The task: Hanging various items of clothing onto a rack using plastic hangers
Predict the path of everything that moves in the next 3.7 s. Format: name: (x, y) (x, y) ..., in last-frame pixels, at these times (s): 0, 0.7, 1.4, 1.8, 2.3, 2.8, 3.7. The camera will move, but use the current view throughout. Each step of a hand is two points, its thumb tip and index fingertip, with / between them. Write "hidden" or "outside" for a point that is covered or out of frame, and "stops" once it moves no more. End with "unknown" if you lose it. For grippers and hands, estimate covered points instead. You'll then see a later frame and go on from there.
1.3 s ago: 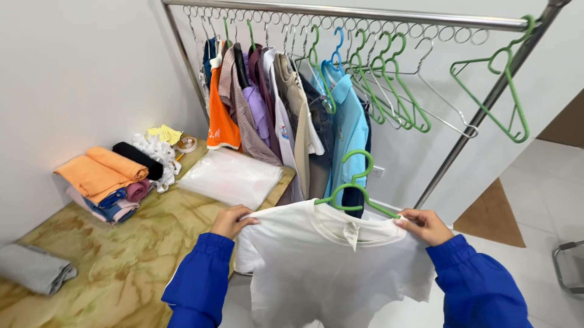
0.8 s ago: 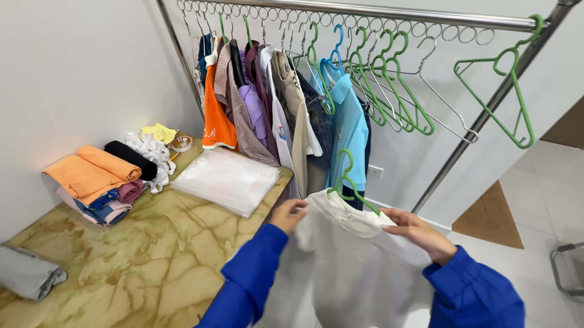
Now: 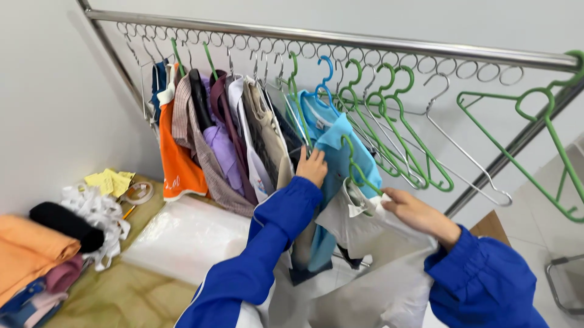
white T-shirt on green hanger: (374, 251) (333, 193) (318, 183) (323, 186) (323, 197) (335, 193) (331, 191)
light blue polo shirt on blue hanger: (336, 155) (336, 155) (336, 155) (336, 155) (328, 145) (350, 161) (335, 125)
left hand: (323, 166)/(324, 163) (314, 155)/(314, 158) (300, 150)/(306, 138) (310, 145)/(304, 136) (321, 147)/(315, 150) (338, 142)/(326, 148) (323, 137)/(322, 136)
right hand: (380, 203)/(380, 191) (330, 150)/(327, 136) (317, 130)/(320, 120) (312, 143)/(316, 145) (329, 154)/(333, 133) (354, 154)/(353, 135) (333, 163)/(330, 158)

